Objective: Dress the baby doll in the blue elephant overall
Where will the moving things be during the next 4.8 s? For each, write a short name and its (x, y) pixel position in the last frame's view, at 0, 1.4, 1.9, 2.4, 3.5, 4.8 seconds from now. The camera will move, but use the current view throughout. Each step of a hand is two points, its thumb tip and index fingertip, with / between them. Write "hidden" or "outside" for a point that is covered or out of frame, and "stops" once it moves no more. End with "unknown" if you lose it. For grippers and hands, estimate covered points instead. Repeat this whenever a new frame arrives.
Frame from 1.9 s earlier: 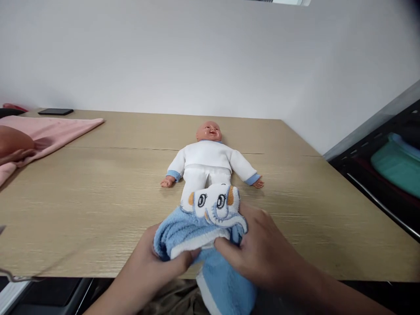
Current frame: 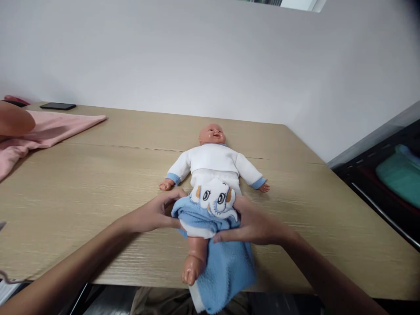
blue elephant overall: (211, 229) (235, 243) (236, 245) (236, 232) (243, 237) (241, 238)
left hand: (188, 229)/(187, 212) (226, 261)/(228, 241) (222, 249)/(223, 242) (226, 244)/(225, 238) unknown

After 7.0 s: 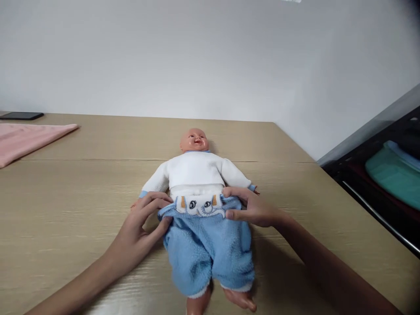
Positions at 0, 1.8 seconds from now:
blue elephant overall: (208, 234) (199, 208)
left hand: (170, 213)/(174, 212) (163, 195)/(177, 187)
right hand: (220, 211)/(224, 204) (228, 181)/(215, 180)

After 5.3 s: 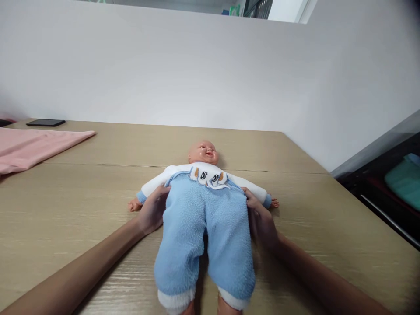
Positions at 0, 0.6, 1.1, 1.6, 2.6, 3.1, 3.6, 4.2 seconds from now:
blue elephant overall: (206, 219) (200, 220) (200, 217) (198, 209) (196, 212) (196, 212) (198, 210) (202, 214)
left hand: (175, 190)/(172, 193) (174, 179)/(176, 183) (172, 181)/(167, 182) (167, 180)/(165, 180) (166, 165)/(161, 167) (176, 164)/(173, 165) unknown
right hand: (243, 201)/(237, 193) (238, 189)/(234, 188) (226, 176)/(225, 171) (160, 183)/(161, 184) (176, 168)/(178, 166) (177, 163)/(182, 166) (181, 162)/(184, 166) (194, 162)/(195, 162)

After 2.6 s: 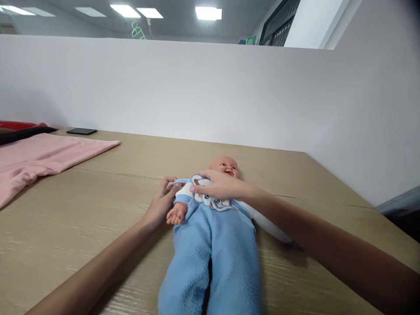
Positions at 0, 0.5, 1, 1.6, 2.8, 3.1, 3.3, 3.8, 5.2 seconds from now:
blue elephant overall: (213, 241) (213, 240) (216, 238) (219, 243) (216, 250) (217, 250) (217, 248) (217, 244) (214, 244)
left hand: (185, 183)/(179, 183) (194, 182)/(190, 182) unknown
right hand: (194, 186)/(196, 184) (195, 180)/(199, 183) (199, 180)/(203, 185) (213, 181)/(213, 181) (286, 226)/(291, 211) (261, 208)/(269, 204) (254, 213)/(255, 211) (268, 206)/(257, 207) (242, 187)/(240, 190)

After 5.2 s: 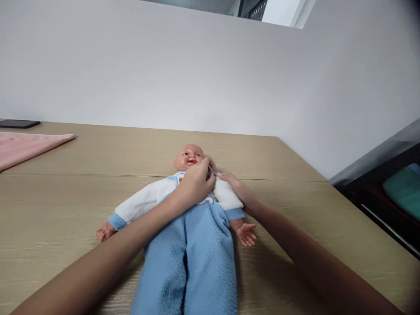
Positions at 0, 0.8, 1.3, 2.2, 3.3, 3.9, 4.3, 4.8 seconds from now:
blue elephant overall: (188, 236) (188, 239) (191, 239) (202, 238) (200, 243) (198, 242) (196, 240) (196, 239)
left hand: (210, 173)/(214, 171) (218, 182)/(213, 174) (165, 204)/(163, 206) (162, 207)/(163, 209) (171, 218)/(170, 217) (167, 208)/(163, 218) (158, 201)/(155, 209) (160, 216)/(157, 216)
right hand: (215, 175)/(214, 178) (238, 198)/(234, 182) (228, 197)/(231, 207) (229, 195)/(231, 197) (224, 201)/(223, 204) (224, 201)/(223, 205) (227, 199)/(226, 202) (240, 201)/(241, 178)

